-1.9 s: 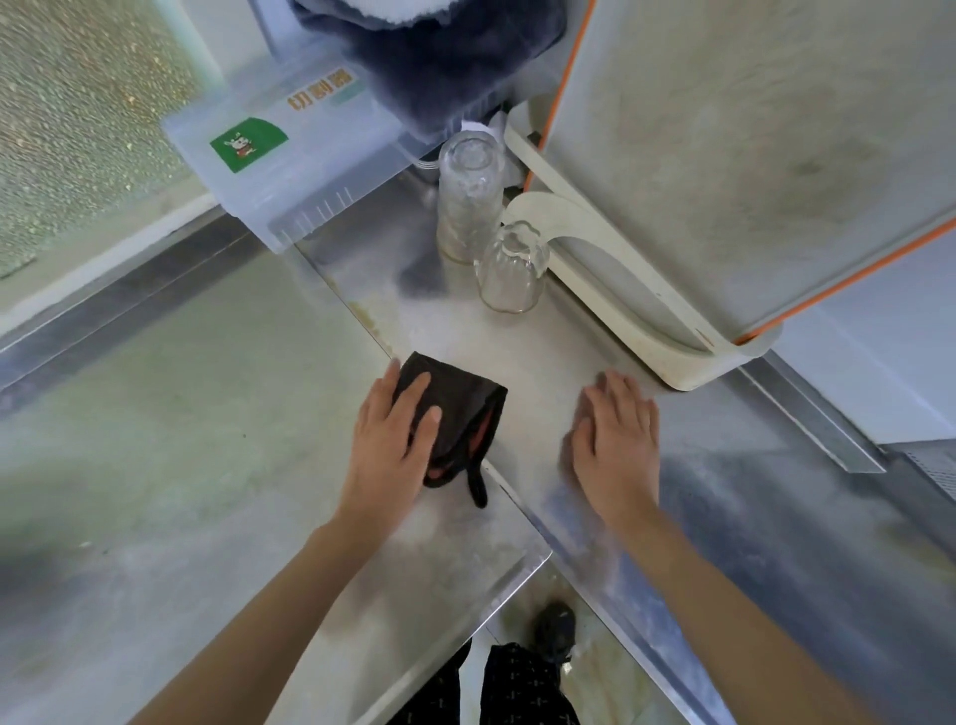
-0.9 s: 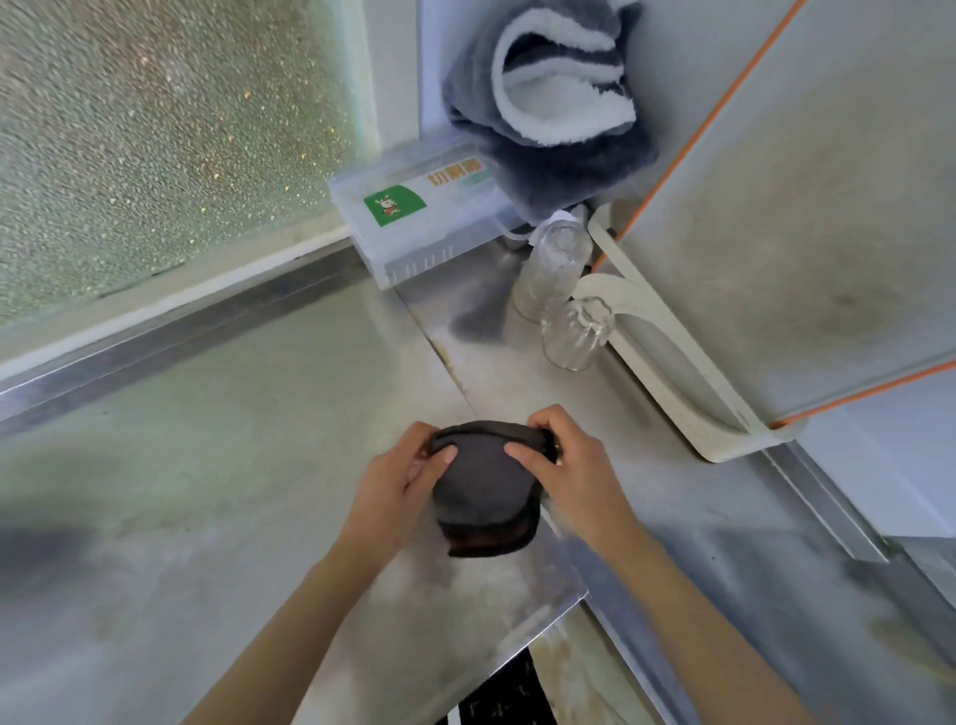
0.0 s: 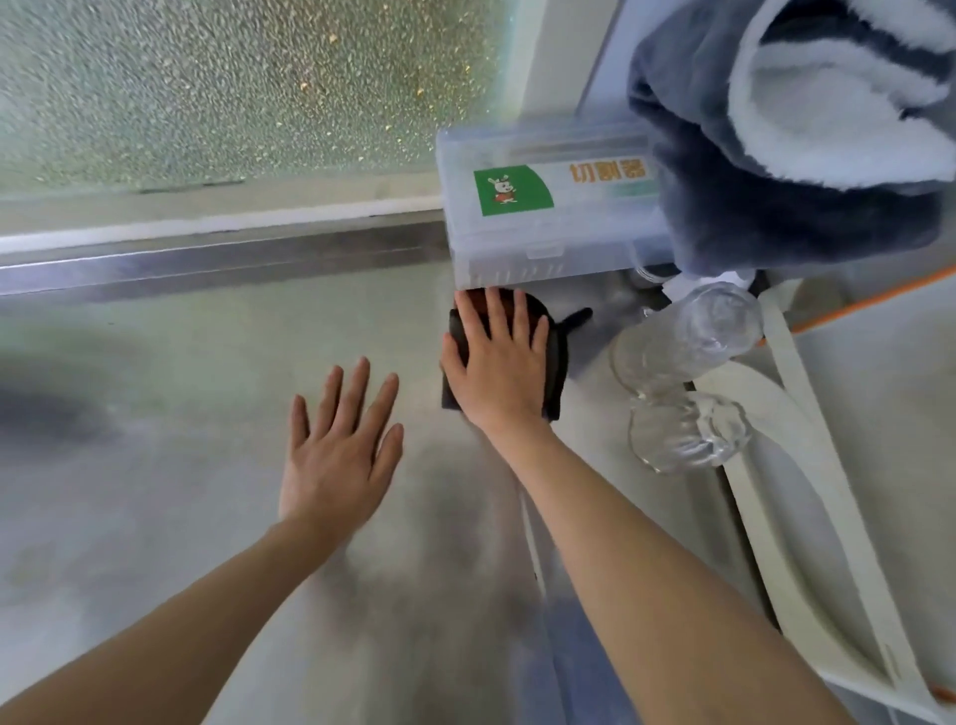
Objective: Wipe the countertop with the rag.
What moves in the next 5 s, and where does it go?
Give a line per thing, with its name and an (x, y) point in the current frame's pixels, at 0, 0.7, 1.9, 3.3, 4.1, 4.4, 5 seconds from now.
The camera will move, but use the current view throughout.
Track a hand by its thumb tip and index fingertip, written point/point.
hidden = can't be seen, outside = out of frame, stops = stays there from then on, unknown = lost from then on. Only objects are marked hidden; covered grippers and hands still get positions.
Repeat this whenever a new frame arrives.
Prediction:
dark folded rag with red lining: (505, 356) (502, 444) (372, 381) (336, 489) (356, 618) (260, 713) outside
left hand: (395, 428)/(385, 372) (393, 426)/(386, 373) (212, 442)/(206, 386) (113, 636)/(124, 575) (109, 644)/(112, 567) (107, 646)/(111, 568) outside/(17, 643)
right hand: (451, 338)/(464, 295) (439, 448)/(434, 395) (310, 383)/(308, 334) (277, 475)/(298, 422) (295, 607)/(313, 541) (189, 715)/(200, 640) outside/(269, 674)

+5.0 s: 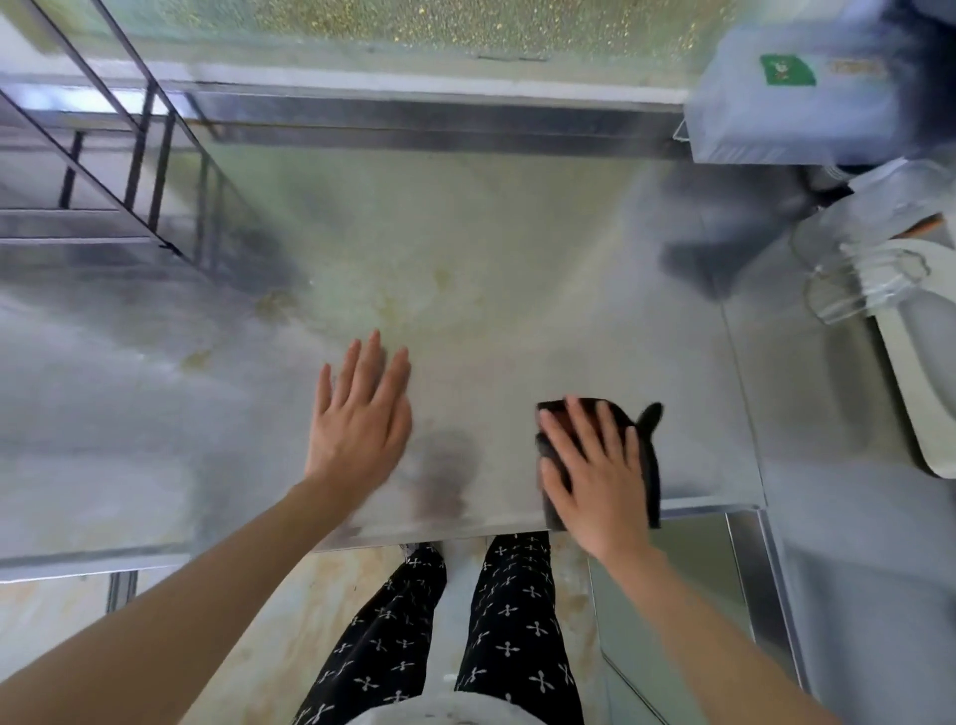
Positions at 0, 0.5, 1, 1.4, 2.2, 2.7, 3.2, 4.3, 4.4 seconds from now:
dark folded rag with red lining: (599, 463) (501, 435) (505, 391) (471, 371) (417, 319) (442, 221) (396, 179) (308, 215) (312, 200)
left hand: (401, 398)/(398, 350) (338, 416)/(329, 370) (338, 416)/(329, 369) (340, 419)/(333, 373) (339, 400)/(325, 361) (359, 327)/(329, 302) (358, 322)/(327, 299) stops
right hand: (547, 456)/(548, 411) (448, 436)/(446, 390) (455, 388)/(455, 346) (422, 378)/(414, 336) (371, 341)/(350, 306) (406, 250)/(377, 224) (360, 205)/(334, 178) (294, 257)/(251, 259) (282, 232)/(245, 221)

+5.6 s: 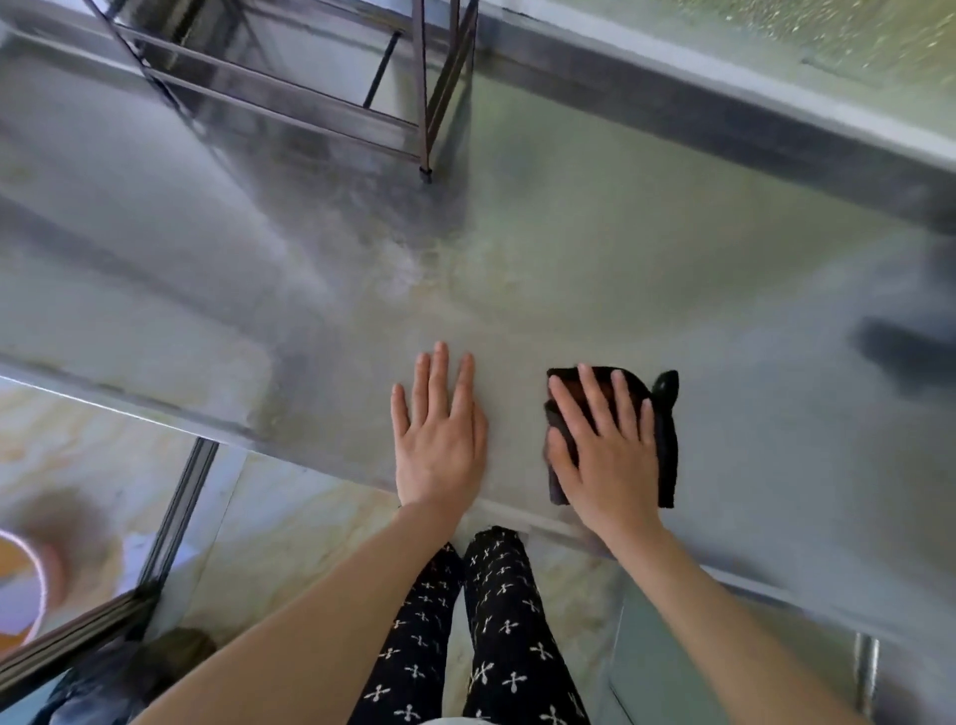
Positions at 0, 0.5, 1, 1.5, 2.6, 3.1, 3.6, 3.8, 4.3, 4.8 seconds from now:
dark folded rag with red lining: (611, 437) (629, 430) (589, 424) (491, 445) (440, 385) (493, 309) (486, 258) (374, 284) (343, 270) (358, 230)
left hand: (473, 401)/(462, 354) (472, 403)/(460, 358) (471, 403)/(459, 360) (338, 391)/(341, 348) (251, 346)/(268, 299) (251, 347)/(269, 301) (252, 342)/(267, 295) (253, 344)/(268, 298) (252, 345)/(267, 297) (240, 346)/(266, 308)
right hand: (558, 427)/(560, 379) (578, 406)/(592, 363) (532, 414)/(535, 367) (433, 437)/(440, 387) (394, 355)/(420, 317) (444, 287)/(466, 249) (442, 232)/(463, 195) (314, 291)/(312, 246) (285, 276)/(277, 232) (318, 243)/(357, 223)

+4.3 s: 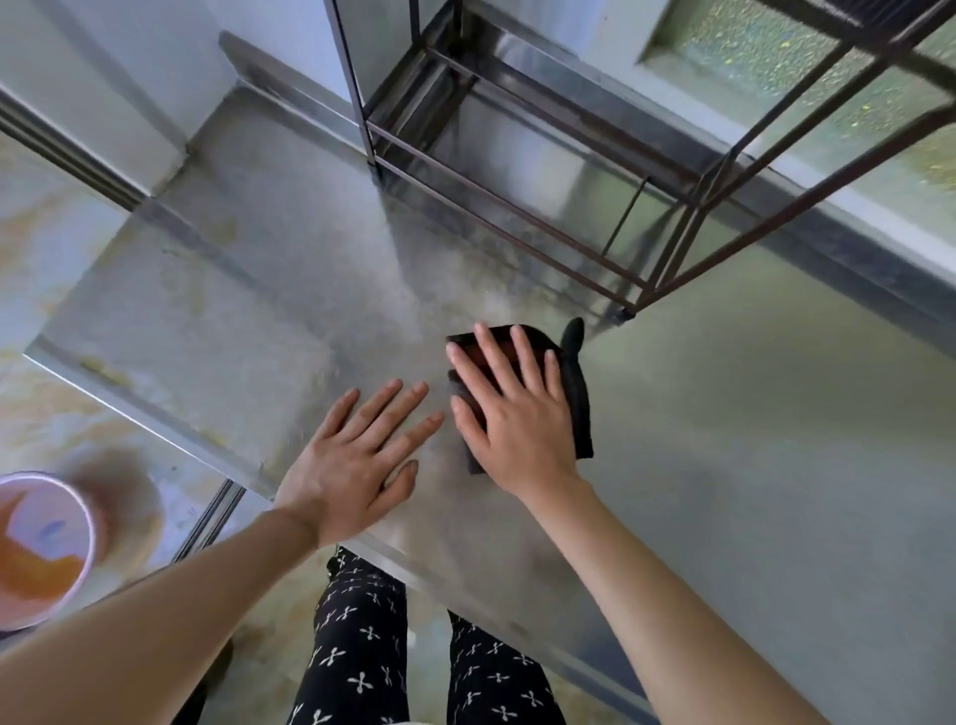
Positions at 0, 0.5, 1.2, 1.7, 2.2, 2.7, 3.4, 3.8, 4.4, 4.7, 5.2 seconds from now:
dark folded rag with red lining: (520, 398) (546, 363) (516, 289) (494, 333) (469, 378) (383, 418) (415, 509) (365, 486) (253, 391) (177, 383) (147, 330)
left hand: (412, 457)/(434, 406) (406, 463)/(433, 420) (226, 319)/(273, 311) (214, 328)/(256, 300) (218, 339)/(255, 297) (218, 340)/(256, 296) (217, 340)/(256, 297) (143, 313)/(184, 276) (88, 294)/(109, 248) (150, 345)/(178, 309) (202, 341)/(213, 290)
right hand: (460, 392)/(459, 342) (504, 368)/(541, 348) (460, 297)/(502, 275) (435, 341)/(484, 318) (393, 392)/(445, 374) (344, 385)/(379, 347) (401, 460)/(462, 442) (343, 439)/(394, 406) (221, 349)/(274, 318) (270, 373)/(317, 342) (303, 361)/(343, 322)

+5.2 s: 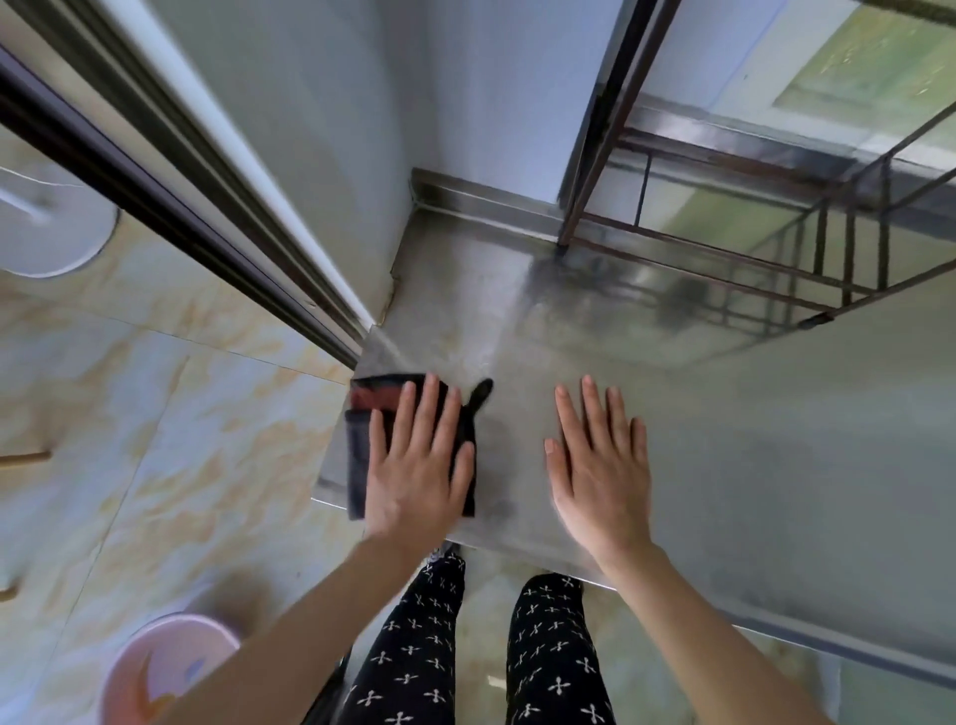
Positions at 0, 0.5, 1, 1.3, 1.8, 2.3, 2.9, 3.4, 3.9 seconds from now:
dark folded rag with red lining: (411, 445) (437, 444) (382, 448) (472, 353) (464, 306) (534, 315) (646, 400) (665, 437) (662, 445)
left hand: (464, 443)/(449, 394) (494, 457)/(497, 406) (431, 441)/(418, 390) (522, 353)/(512, 306) (512, 293)/(472, 258) (583, 299)/(545, 258) (698, 393)/(652, 344) (722, 427)/(664, 381) (719, 447)/(664, 392)
right hand: (554, 437)/(567, 391) (556, 436)/(565, 392) (555, 436)/(565, 392) (555, 433)/(563, 393) (704, 423)/(726, 390) (703, 425)/(721, 391) (922, 502)/(928, 471) (913, 501)/(918, 468) (908, 500)/(910, 468)

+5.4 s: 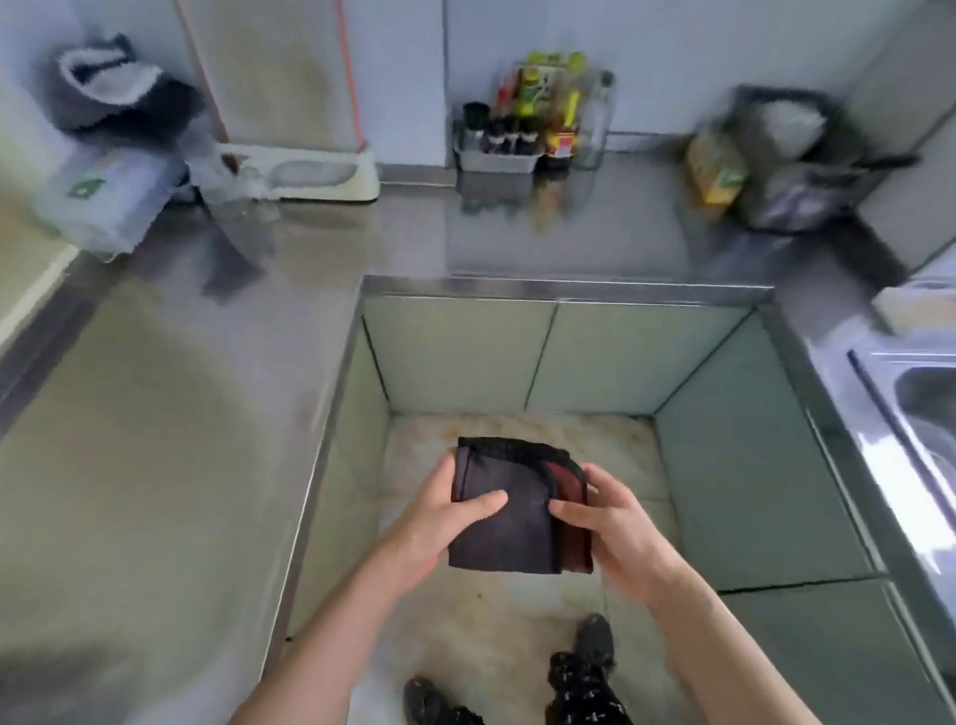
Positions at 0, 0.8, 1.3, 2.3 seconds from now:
dark folded rag with red lining: (520, 505) outside outside (929, 311)
left hand: (509, 500)/(495, 463) outside outside (919, 314)/(898, 297)
right hand: (549, 514)/(544, 481) outside outside (952, 314)/outside

